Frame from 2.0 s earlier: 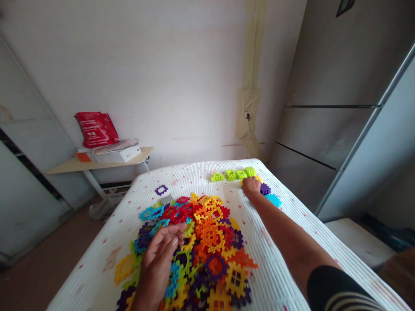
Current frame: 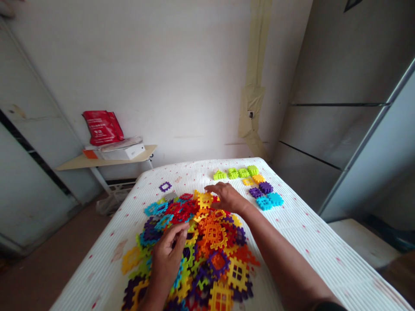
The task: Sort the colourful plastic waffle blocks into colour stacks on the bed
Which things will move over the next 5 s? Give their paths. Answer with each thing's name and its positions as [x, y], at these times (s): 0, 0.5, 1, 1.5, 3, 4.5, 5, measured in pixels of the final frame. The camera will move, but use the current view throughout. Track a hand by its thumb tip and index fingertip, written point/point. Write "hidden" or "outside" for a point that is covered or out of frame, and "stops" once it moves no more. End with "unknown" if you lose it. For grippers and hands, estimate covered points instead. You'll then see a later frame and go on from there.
yellow four-pane window block: [204, 200] [187, 229] [177, 221] [179, 218] [247, 181] [248, 181] hidden
small yellow waffle block: hidden hidden [208, 197] [208, 197] [208, 197] [206, 197] [231, 181]
left hand: [186, 232]/[187, 226] [179, 229]/[177, 224] [172, 227]/[166, 227] [173, 226]/[167, 224] stops
right hand: [213, 206]/[205, 190] [196, 230]/[181, 216] [180, 237]/[180, 216] [184, 226]/[183, 210] [248, 183]/[248, 182] [203, 200]/[209, 194] [232, 184]/[235, 182]

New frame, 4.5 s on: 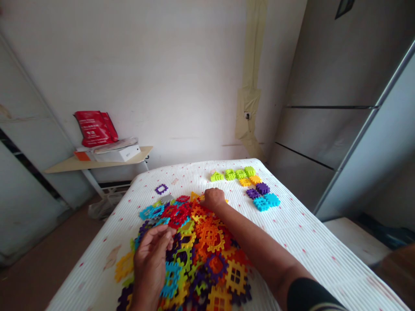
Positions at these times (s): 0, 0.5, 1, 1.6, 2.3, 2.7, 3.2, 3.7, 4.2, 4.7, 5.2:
small yellow waffle block: [203, 199] [228, 183] [243, 182] stops
lime green square frame block: hidden hidden hidden hidden hidden hidden hidden hidden [135, 245] [135, 237] [184, 215]
left hand: [172, 232]/[165, 228] [171, 232]/[165, 227] [171, 232]/[166, 228] [171, 232]/[166, 227] [175, 235]/[177, 231] [184, 239]/[190, 224] [153, 233]/[161, 224] [136, 247]/[134, 248] [137, 248]/[139, 248] [126, 242]/[122, 232] [180, 217]/[174, 217]
right hand: [200, 202]/[207, 195] [230, 186]/[232, 184] [243, 185]/[245, 183] [244, 185]/[245, 184] [230, 201]/[230, 198] [232, 221]/[234, 226] [235, 222]/[236, 227] [234, 223]/[235, 227] [234, 223]/[235, 227] [234, 222]/[236, 227] [235, 217]/[234, 221]

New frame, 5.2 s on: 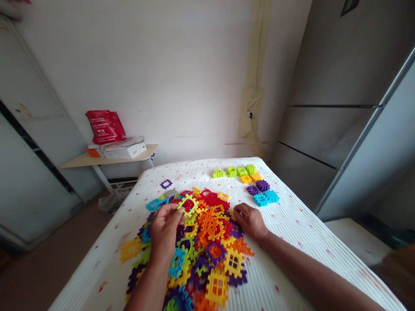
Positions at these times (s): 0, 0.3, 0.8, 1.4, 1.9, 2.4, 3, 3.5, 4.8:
lime green square frame block: [187, 206] [204, 204] [202, 203] [228, 173] [232, 169] stops
left hand: [183, 208]/[178, 207] [201, 206]/[194, 200] [198, 203]/[195, 206] [181, 195]/[178, 193] [129, 217]/[129, 219] [136, 217]/[135, 217] [170, 219]/[176, 218] [189, 224]/[198, 217] [182, 223]/[190, 215]
right hand: [235, 211]/[233, 214] [216, 207]/[211, 201] [201, 212]/[204, 191] [224, 179]/[228, 174] [230, 170]/[234, 169] [229, 170]/[232, 170] [228, 205]/[228, 207] [227, 208]/[228, 212] [214, 213]/[213, 210]

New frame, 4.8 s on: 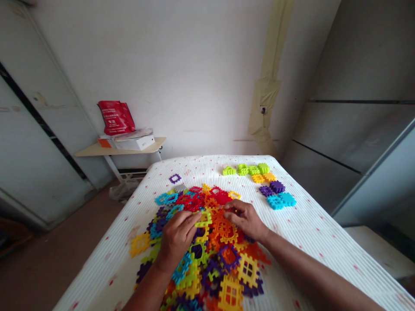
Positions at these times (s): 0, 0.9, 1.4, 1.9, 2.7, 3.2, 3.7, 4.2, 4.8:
lime green square frame block: [203, 219] [208, 221] [202, 222] [201, 217] [243, 167] stops
left hand: [193, 222]/[201, 214] [193, 222]/[201, 211] [195, 217]/[194, 216] [194, 216]/[191, 214] [194, 216]/[194, 215] [194, 217]/[195, 217] [170, 209]/[171, 207] [158, 215]/[160, 215] [171, 222]/[177, 215]
right hand: [226, 214]/[226, 210] [215, 232]/[210, 213] [213, 228]/[209, 212] [201, 229]/[204, 214] [242, 168]/[246, 167] [241, 169]/[244, 167] [236, 176]/[237, 175] [245, 214]/[244, 214] [243, 213]/[242, 215]

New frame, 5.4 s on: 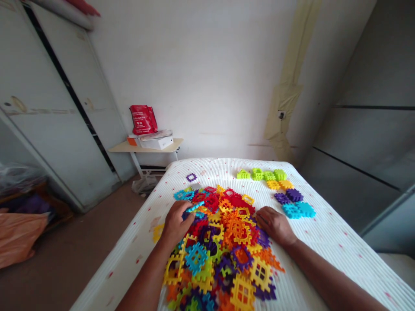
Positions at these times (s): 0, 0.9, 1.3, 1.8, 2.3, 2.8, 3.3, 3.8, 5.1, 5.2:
light blue square frame block: [195, 206] [198, 209] [198, 211] [201, 212] [203, 213] [203, 215] [206, 215] [212, 238] stops
lime green triangular block: hidden [207, 214] [205, 221] [212, 210] [243, 172] stops
left hand: [192, 212]/[193, 207] [203, 212]/[205, 208] [204, 214]/[207, 208] [199, 207]/[202, 207] [200, 209]/[203, 213] [201, 210]/[204, 215] [205, 214]/[208, 216] [187, 206]/[192, 206] [181, 209]/[184, 197] [183, 208]/[184, 195]
right hand: [257, 216]/[257, 220] [249, 212]/[244, 210] [209, 219]/[205, 218] [219, 206]/[212, 199] [248, 173]/[244, 169] [248, 172]/[244, 169] [242, 171]/[239, 169] [247, 207]/[245, 211] [250, 211]/[248, 214] [250, 210]/[248, 214]

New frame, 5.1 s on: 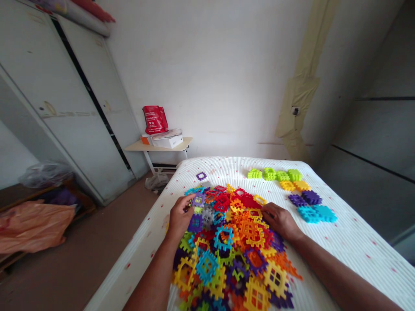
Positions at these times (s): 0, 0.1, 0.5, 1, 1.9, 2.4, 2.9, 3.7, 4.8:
purple four-pane window block: [198, 200] [199, 199] [212, 207] [225, 222] stops
solid lime green square block: [197, 210] [198, 210] [208, 216] [215, 211] [230, 213] [227, 216] [225, 209] [223, 211] [296, 168]
left hand: [192, 207]/[195, 195] [194, 206]/[195, 194] [203, 210]/[206, 203] [207, 212]/[213, 215] [219, 216]/[223, 207] [220, 214]/[219, 210] [219, 212]/[214, 213] [218, 212]/[213, 209] [209, 206]/[206, 204]
right hand: [263, 212]/[261, 215] [263, 212]/[260, 215] [262, 212]/[261, 215] [262, 210]/[261, 215] [236, 225]/[234, 206] [239, 222]/[231, 208] [228, 223]/[228, 208] [225, 224]/[228, 210] [296, 170]/[300, 168]

